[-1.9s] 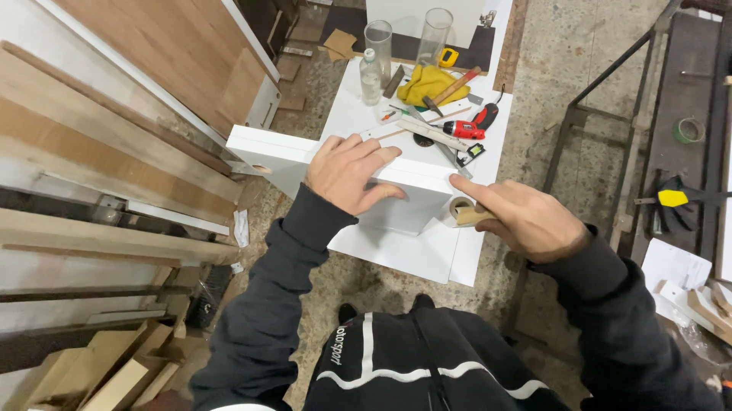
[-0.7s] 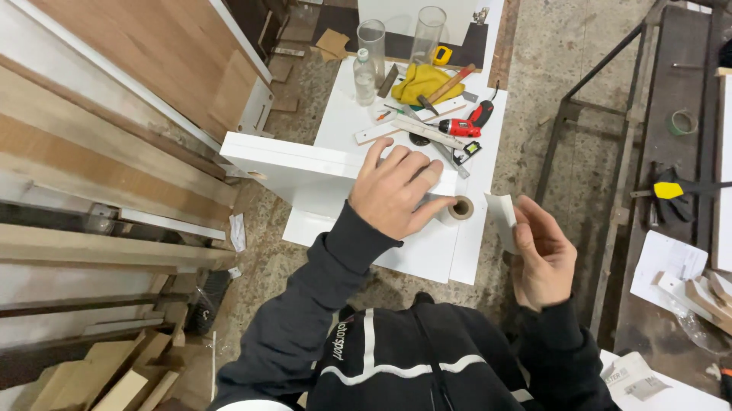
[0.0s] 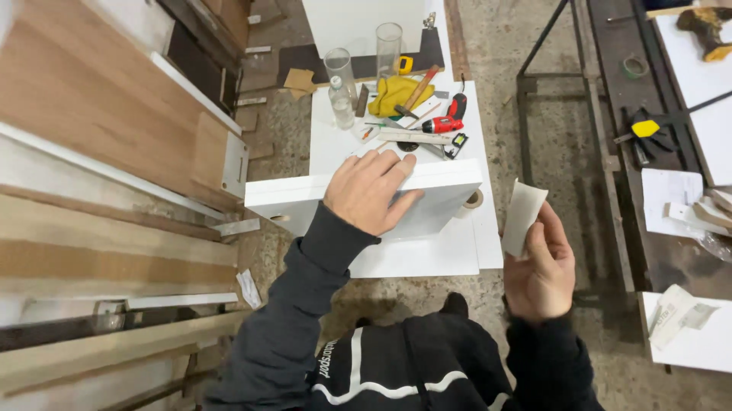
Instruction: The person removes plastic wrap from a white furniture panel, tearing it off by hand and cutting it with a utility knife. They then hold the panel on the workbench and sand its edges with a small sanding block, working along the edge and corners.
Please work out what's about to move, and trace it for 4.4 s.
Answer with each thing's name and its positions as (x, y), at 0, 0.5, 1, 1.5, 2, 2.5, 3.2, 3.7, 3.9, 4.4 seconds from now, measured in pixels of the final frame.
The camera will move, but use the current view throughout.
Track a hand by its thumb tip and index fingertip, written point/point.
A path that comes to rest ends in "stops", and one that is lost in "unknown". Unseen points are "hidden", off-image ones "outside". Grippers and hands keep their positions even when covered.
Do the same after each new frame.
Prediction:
white furniture panel: (366, 204) (351, 192) (352, 189) (350, 186) (347, 192) (348, 192) (348, 192) (351, 193) (348, 192) (345, 190)
small wooden sanding block: (523, 217) (459, 161) (409, 154) (427, 156) (511, 160) (371, 171) (472, 174) (383, 175) (410, 171) (408, 157)
left hand: (416, 194)/(412, 156) (411, 178)/(405, 145) (403, 182)/(401, 147) (400, 185)/(396, 150) (359, 198)/(348, 149) (353, 200)/(336, 159) (353, 200)/(333, 162) (356, 201)/(338, 162) (354, 199)/(339, 157) (354, 199)/(335, 155)
right hand: (527, 222)/(517, 195) (457, 177)/(484, 163) (431, 173)/(447, 158) (427, 180)/(436, 168) (494, 177)/(521, 164) (380, 193)/(389, 182) (451, 191)/(463, 187) (403, 191)/(413, 181) (413, 191)/(420, 184) (417, 178)/(428, 167)

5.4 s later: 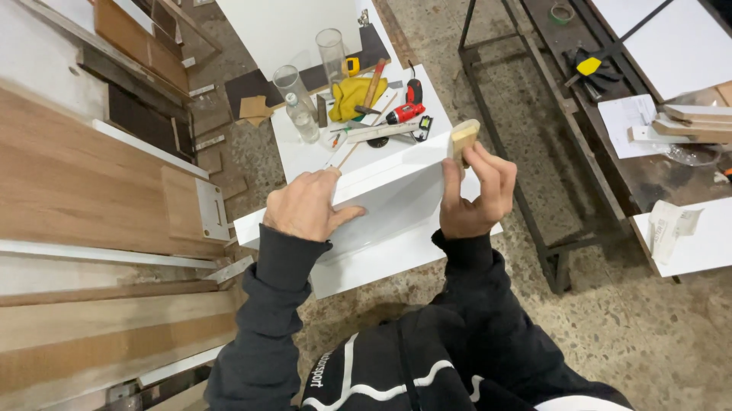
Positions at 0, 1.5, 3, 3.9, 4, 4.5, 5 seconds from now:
white furniture panel: (353, 205) (354, 205) (355, 209) (369, 225) (372, 224) (377, 220) (377, 217)
small wooden sanding block: (463, 142) (476, 147) (444, 179) (541, 193) (540, 189) (559, 139) (550, 130)
left hand: (364, 212)/(335, 178) (362, 215)/(334, 181) (363, 216)/(335, 181) (457, 189)/(466, 158) (462, 189)/(471, 157) (476, 188)/(482, 163) (476, 185)/(480, 159)
right hand: (449, 168)/(469, 159) (453, 170)/(475, 161) (439, 194)/(455, 184) (552, 207)/(569, 146) (552, 205)/(566, 144) (566, 158)/(566, 129) (562, 150)/(563, 119)

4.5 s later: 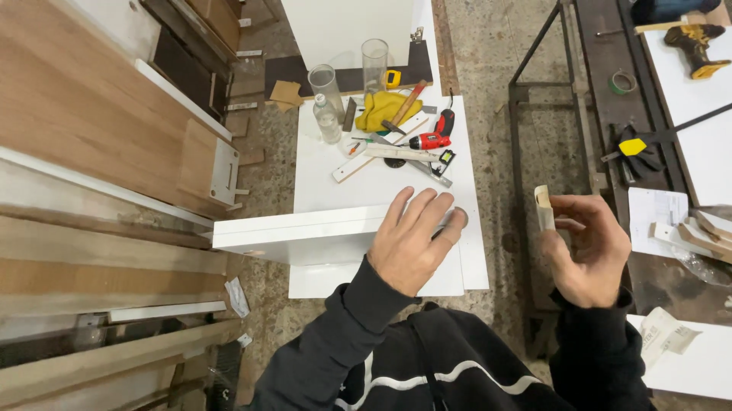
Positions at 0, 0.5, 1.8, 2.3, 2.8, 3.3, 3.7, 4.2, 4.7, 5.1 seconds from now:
small wooden sanding block: (544, 210) (537, 199) (469, 203) (472, 201) (475, 197) (481, 194) (448, 196) (428, 198) (418, 202) (414, 210)
left hand: (443, 235)/(455, 213) (443, 232)/(454, 208) (371, 236)/(347, 202) stops
right hand: (546, 231)/(555, 203) (543, 223)/(552, 192) (488, 224)/(473, 206) (497, 218)/(483, 200) (500, 214)/(486, 196) (502, 216)/(487, 198) (470, 225)/(454, 208) (460, 224)/(444, 209) (456, 221)/(440, 205) (452, 221)/(439, 207)

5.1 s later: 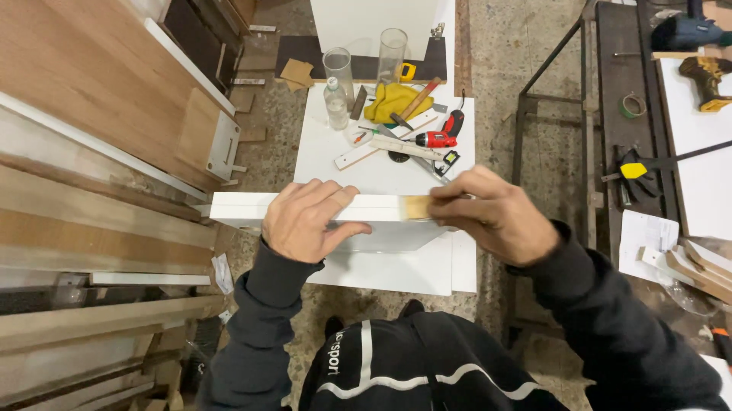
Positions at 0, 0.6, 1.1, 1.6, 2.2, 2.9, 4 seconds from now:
small wooden sanding block: (417, 207) (431, 199) (417, 208) (523, 168) (478, 235) (486, 237) (502, 232)
right hand: (455, 222)/(444, 206) (454, 228)/(442, 208) (455, 227)/(441, 209) (531, 200)/(528, 178) (487, 251)/(444, 197) (496, 254)/(446, 197) (513, 248)/(475, 191)

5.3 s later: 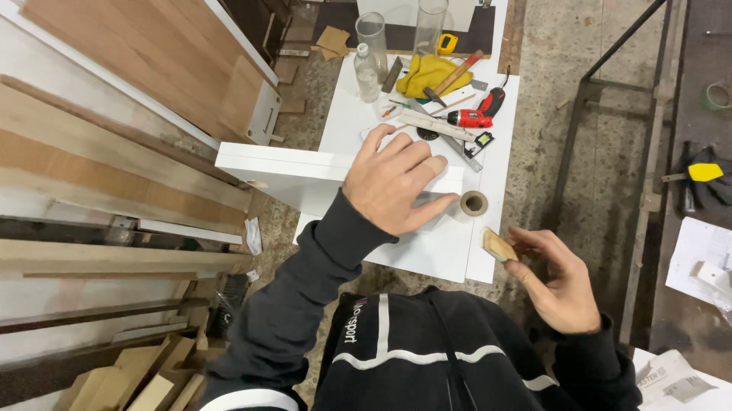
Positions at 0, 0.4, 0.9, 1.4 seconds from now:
white furniture panel: (343, 185) (330, 188) (332, 189) (320, 184)
small wooden sanding block: (500, 247) (490, 248) (476, 236) (429, 208)
left hand: (447, 197)/(437, 165) (384, 195)/(376, 164) (260, 176)/(255, 151) (243, 185)/(243, 133)
right hand: (506, 266)/(512, 232) (496, 267)/(502, 235) (477, 261)/(493, 231) (423, 220)/(445, 215)

